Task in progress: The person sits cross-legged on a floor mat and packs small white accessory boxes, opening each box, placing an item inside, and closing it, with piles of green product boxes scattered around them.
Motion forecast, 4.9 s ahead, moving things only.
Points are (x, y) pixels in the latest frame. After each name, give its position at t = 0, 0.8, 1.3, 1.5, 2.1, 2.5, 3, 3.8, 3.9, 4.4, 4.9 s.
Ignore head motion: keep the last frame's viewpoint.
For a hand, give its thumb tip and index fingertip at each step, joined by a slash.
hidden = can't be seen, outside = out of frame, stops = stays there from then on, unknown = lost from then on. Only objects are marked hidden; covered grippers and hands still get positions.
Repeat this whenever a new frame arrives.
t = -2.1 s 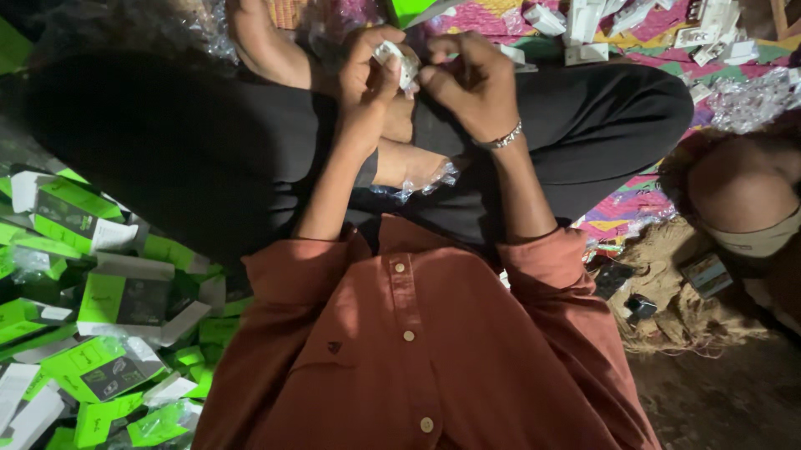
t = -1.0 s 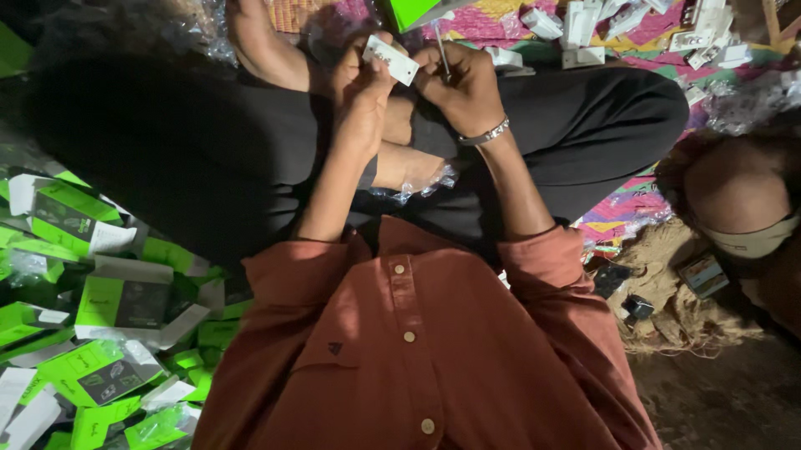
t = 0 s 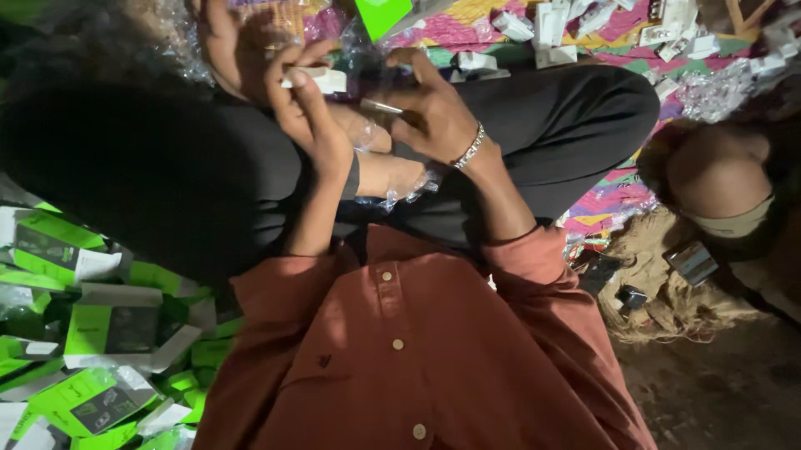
small screwdriver: (394, 111) hidden hidden hidden (403, 108) (402, 89) (386, 111) (396, 118) (395, 106) (389, 105) (408, 73)
white switch module: hidden hidden hidden (536, 33) (374, 100) (366, 92) (363, 109) (357, 107) (365, 106) (371, 104) (378, 66)
left hand: (304, 73)/(302, 46) (409, 96)/(400, 74) (385, 79)/(379, 60) (404, 86)/(399, 54) (355, 65)/(365, 78) (340, 57)/(354, 60) (344, 60)/(355, 80) (336, 57)/(343, 89) (344, 58)/(349, 90) (354, 56)/(371, 81) (391, 75)/(389, 60)
right hand: (394, 125)/(383, 95) outside unknown

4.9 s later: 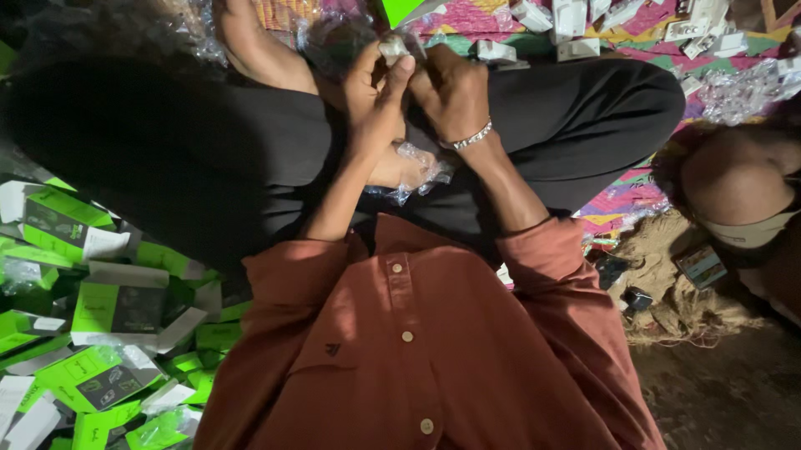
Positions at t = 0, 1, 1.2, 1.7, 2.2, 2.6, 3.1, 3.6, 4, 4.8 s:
small screwdriver: (425, 60) (451, 42) (454, 45) (449, 43) (441, 46) (447, 44) (449, 42) (446, 49) (454, 55) hidden
white switch module: (394, 51) (398, 56) (393, 55) (397, 61) (394, 57) (402, 62) (413, 68) (408, 75) (420, 80) (403, 66)
left hand: (408, 61)/(406, 45) (390, 66)/(386, 45) (383, 64)/(377, 41) (388, 64)/(384, 32) (383, 48)/(371, 30) (385, 57)/(388, 28) (422, 73)/(427, 46) (399, 62)/(400, 49) (419, 77)/(420, 39) (406, 64)/(401, 34)
right hand: (416, 68)/(426, 66) (431, 54)/(427, 66) (427, 56)/(429, 70) (426, 58)/(432, 68) (416, 55)/(423, 64) (422, 44)/(427, 54) (427, 50)/(436, 54) (435, 58)/(446, 54) (433, 58)/(453, 58) (460, 30)/(465, 35)

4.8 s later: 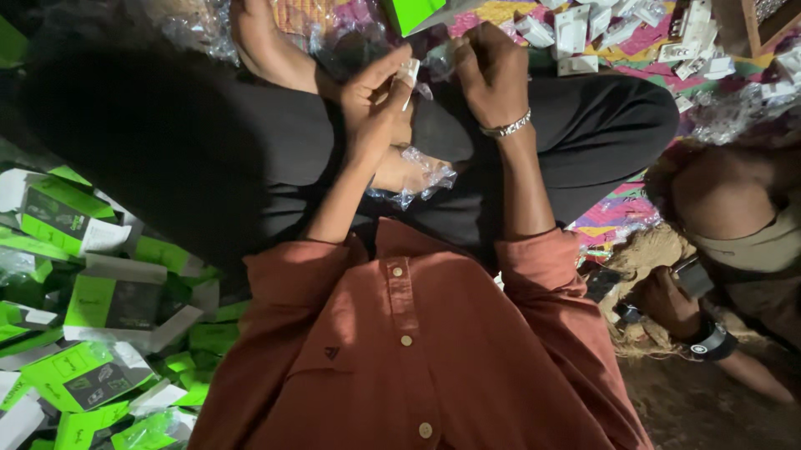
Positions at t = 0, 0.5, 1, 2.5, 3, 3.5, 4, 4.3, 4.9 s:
small screwdriver: hidden hidden (424, 63) hidden hidden hidden hidden (543, 35) (505, 47)
white switch module: (408, 77) (379, 78) (373, 78) hidden hidden outside hidden hidden hidden
left hand: (411, 75)/(407, 47) (388, 86)/(391, 56) (380, 75)/(385, 57) (380, 83)/(386, 74) (411, 109)/(414, 95) outside (432, 92)/(437, 77) (392, 148)/(395, 136) (453, 255)/(469, 248)
right hand: (464, 46)/(468, 51) (526, 31)/(543, 22) (421, 80)/(444, 43) unknown

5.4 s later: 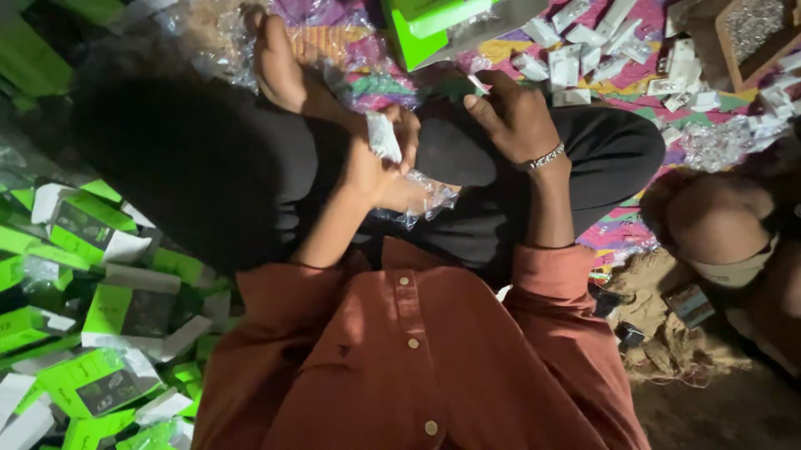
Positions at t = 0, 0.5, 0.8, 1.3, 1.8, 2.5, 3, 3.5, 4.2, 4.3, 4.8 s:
small screwdriver: (478, 85) (448, 96) (433, 97) (416, 115) (418, 112) (419, 109) (417, 101) (448, 81) (425, 118) (422, 124) (452, 146)
white switch module: (383, 136) (403, 101) (422, 119) (392, 109) (371, 94) (393, 110) (396, 103) (408, 109) (407, 118) (401, 117) (382, 120)
left hand: (385, 106)/(413, 120) (388, 105)/(393, 71) (424, 124)/(423, 87) (384, 94)/(399, 93) (361, 83)/(377, 71) (381, 104)/(399, 92) (396, 106)/(396, 89) (406, 109)/(400, 83) (406, 111)/(415, 90) (393, 97)/(406, 95) (362, 88)/(392, 104)
right hand: (465, 99)/(480, 79) (454, 110)/(449, 88) (440, 120)/(430, 89) (421, 136)/(406, 108) (412, 140)/(407, 115) (402, 126)/(411, 121) (411, 117)/(415, 97) (436, 97)/(431, 95) (449, 100)/(447, 99) (426, 128)/(425, 122) (452, 153)/(452, 145)

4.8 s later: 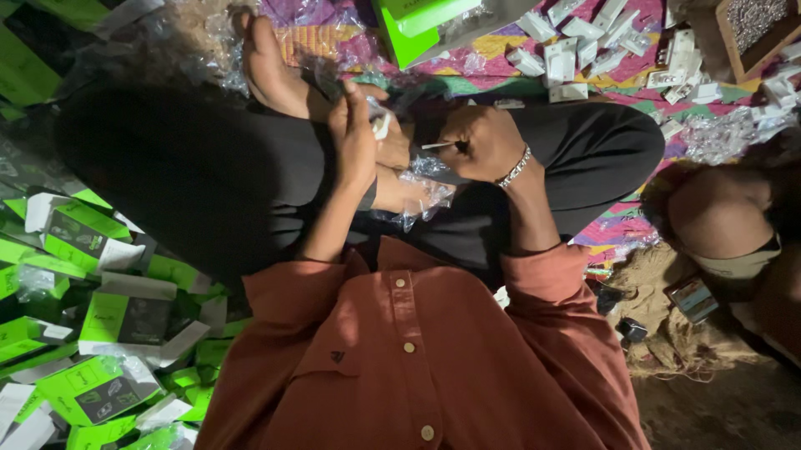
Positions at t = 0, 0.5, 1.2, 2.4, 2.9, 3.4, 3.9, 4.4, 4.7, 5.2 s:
small screwdriver: (448, 145) (427, 140) hidden hidden (456, 81) (404, 103) (405, 106) (405, 109) (405, 111) hidden
white switch module: (377, 120) (407, 155) (406, 133) hidden hidden hidden hidden hidden hidden hidden
white switch module: hidden hidden hidden hidden (392, 107) (383, 107) (383, 108) (359, 103) (383, 101) (372, 96)
clear plastic wrapper: hidden hidden hidden hidden hidden (563, 227) (379, 157) (356, 147) (368, 157) (357, 151)
left hand: (355, 88)/(387, 103) (375, 104)/(411, 114) (387, 101)/(408, 101) (398, 107)/(374, 71) (382, 93)/(403, 80) (367, 90)/(386, 75) (368, 90)/(386, 81) (337, 82)/(359, 71) (355, 85)/(384, 73) (327, 86)/(380, 63)
right hand: (448, 152)/(449, 144) (413, 150)/(410, 132) (435, 98)/(445, 81) (491, 60)/(504, 56) (455, 104)/(453, 69) (418, 126)/(408, 102) (417, 128)/(404, 99) (412, 153)/(398, 135) (387, 122)/(397, 87) (404, 112)/(407, 96)

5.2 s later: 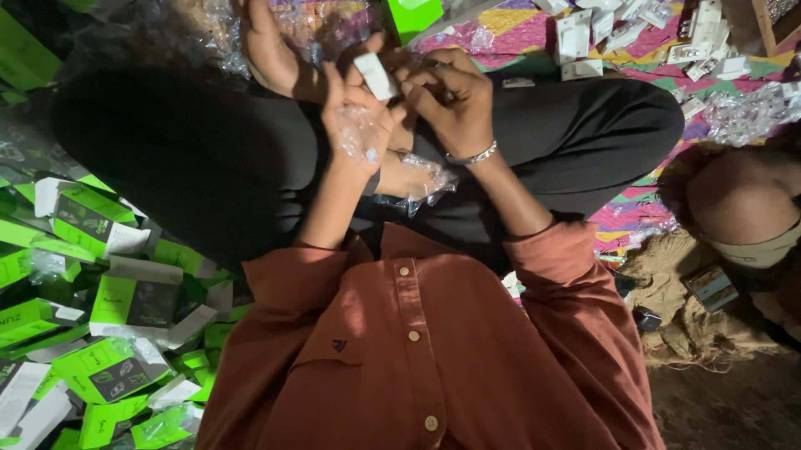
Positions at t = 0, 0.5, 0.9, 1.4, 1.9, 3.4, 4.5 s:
small screwdriver: hidden hidden hidden hidden (427, 71) (417, 68) (443, 54)
white switch module: (374, 76) (413, 67) (415, 69) (396, 80) (400, 83) (398, 74) (411, 73)
clear plastic wrapper: (358, 132) (339, 116) (336, 72) hidden hidden hidden hidden
left hand: (328, 66)/(383, 41) (302, 53)/(347, 29) (345, 54)/(340, 29) (384, 67)/(408, 56) (395, 77)/(405, 50) (400, 79)/(381, 40) (420, 88)/(405, 65)
right hand: (407, 92)/(410, 75) (405, 88)/(420, 54) (408, 87)/(430, 54) (413, 92)/(418, 89) (403, 84)/(419, 80) (417, 86)/(426, 82) (427, 66)/(429, 76)

